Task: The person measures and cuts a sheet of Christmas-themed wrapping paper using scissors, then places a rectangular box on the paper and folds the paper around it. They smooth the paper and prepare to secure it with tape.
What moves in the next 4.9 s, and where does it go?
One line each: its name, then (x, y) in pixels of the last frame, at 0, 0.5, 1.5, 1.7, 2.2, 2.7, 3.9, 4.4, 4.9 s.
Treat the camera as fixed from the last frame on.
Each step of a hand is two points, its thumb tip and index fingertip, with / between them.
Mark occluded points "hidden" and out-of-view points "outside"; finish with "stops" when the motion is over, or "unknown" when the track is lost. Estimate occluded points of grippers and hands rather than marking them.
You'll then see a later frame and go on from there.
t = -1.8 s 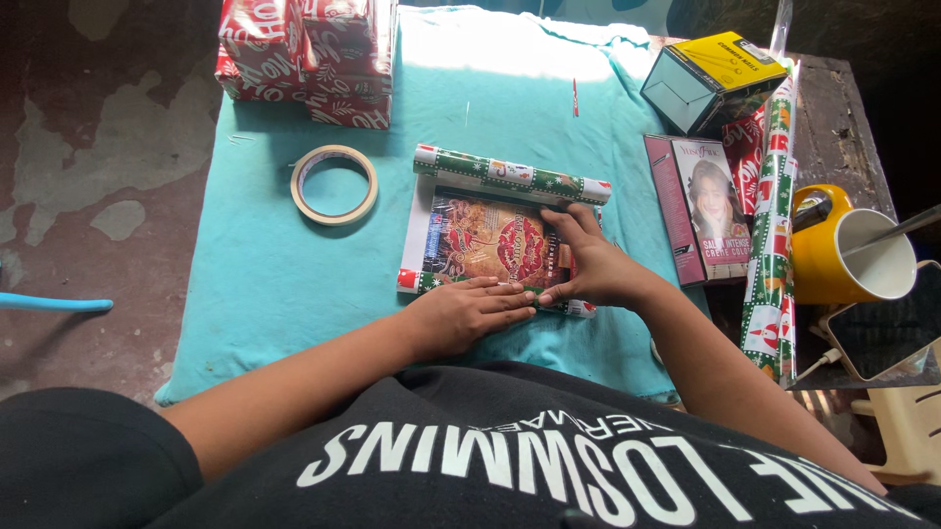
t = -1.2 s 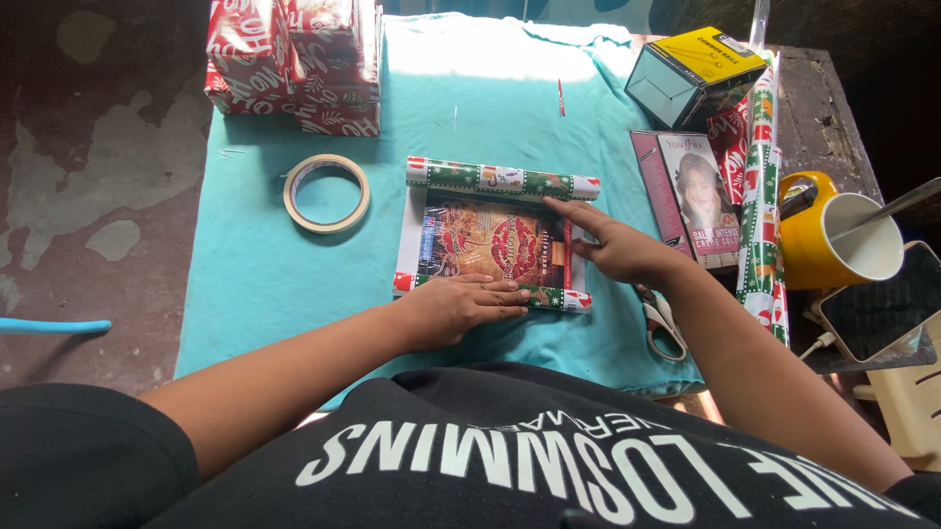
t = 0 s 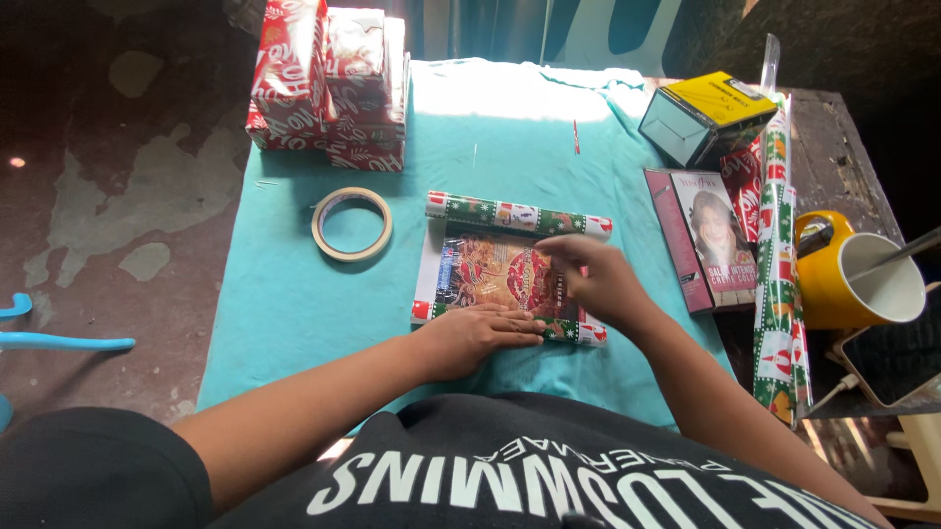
roll of cream tape: (351, 223) (351, 223) (351, 223) (351, 223) (351, 223) (351, 223) (494, 235) (544, 265) (638, 316)
white-handled scissors: hidden hidden (629, 294) (630, 300) (634, 332) stops
left hand: (490, 343)/(541, 339) (487, 346)/(539, 345) (491, 350)/(534, 352) (485, 351)/(533, 351) (483, 350)/(532, 346) (490, 342)/(529, 344) (447, 229)/(438, 229) (488, 240)/(500, 241) (477, 264)/(476, 270)
right hand: (557, 262)/(545, 246) (561, 234)/(551, 211) (636, 302)/(635, 278) (605, 286)/(597, 266) (551, 318)/(542, 301) (549, 334)/(542, 321) (549, 296)/(538, 258) (573, 298)/(565, 285) (600, 324)/(594, 299)

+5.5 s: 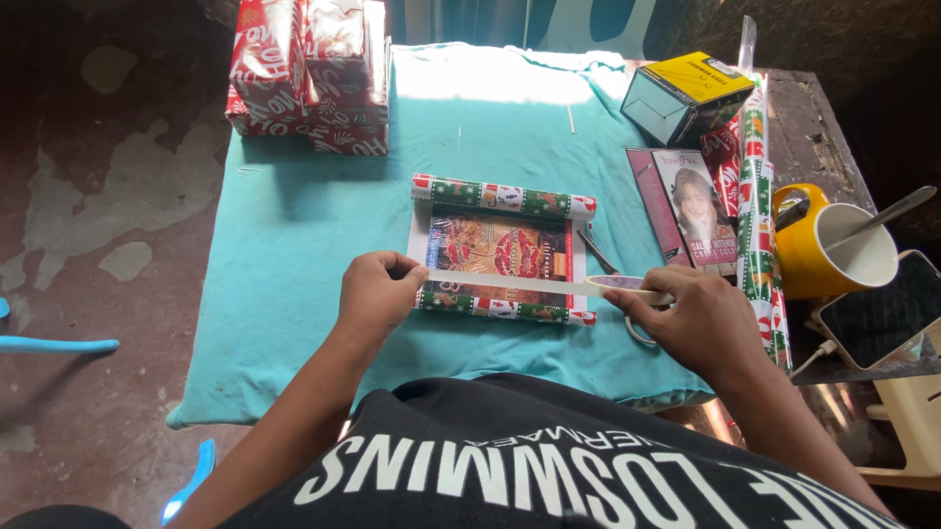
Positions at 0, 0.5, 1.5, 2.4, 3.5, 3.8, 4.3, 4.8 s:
roll of cream tape: (629, 288) (623, 299) (634, 289) (541, 355) (525, 326) stops
white-handled scissors: (615, 276) (615, 276) (615, 276) (615, 276) (616, 295) (622, 299) (570, 339) (540, 331)
strip of cream tape: (507, 282) (502, 290) (508, 277) (459, 280) (475, 233) (463, 237) (465, 240) (466, 230)
left hand: (423, 270)/(422, 277) (415, 281)/(412, 284) (416, 269)/(410, 273) (367, 229)/(373, 234) (415, 191)/(425, 192) (400, 198)/(414, 200) (385, 196)/(402, 201) (393, 193)/(408, 199)
right hand: (610, 297)/(644, 306) (592, 302)/(633, 315) (600, 291)/(644, 308) (572, 323)/(566, 356) (629, 323)/(633, 284) (636, 329)/(634, 309) (601, 331)/(567, 363) (562, 314)/(528, 341)

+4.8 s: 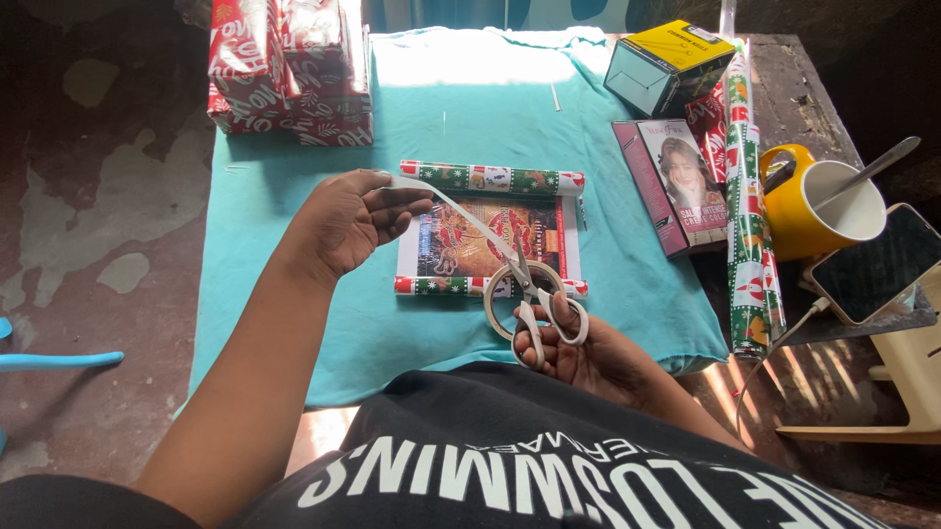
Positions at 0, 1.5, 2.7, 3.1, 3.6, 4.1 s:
roll of cream tape: (523, 300) (523, 300) (523, 300) (523, 300) (620, 210) (678, 168)
white-handled scissors: (537, 301) (528, 288) (596, 270) (623, 261) (626, 294) (626, 294)
strip of cream tape: (459, 212) (455, 198) (394, 101) (309, 124) (313, 149) (460, 230)
left hand: (383, 178)/(398, 183) (383, 163)/(403, 170) (293, 83)/(319, 87) (209, 112)/(237, 110) (219, 134)/(242, 132) (375, 176)/(384, 183)
right hand: (560, 289)/(527, 319) (550, 292)/(512, 312) (587, 294)/(599, 268) (619, 277)/(616, 261) (646, 226)/(650, 230) (576, 151)/(545, 166)

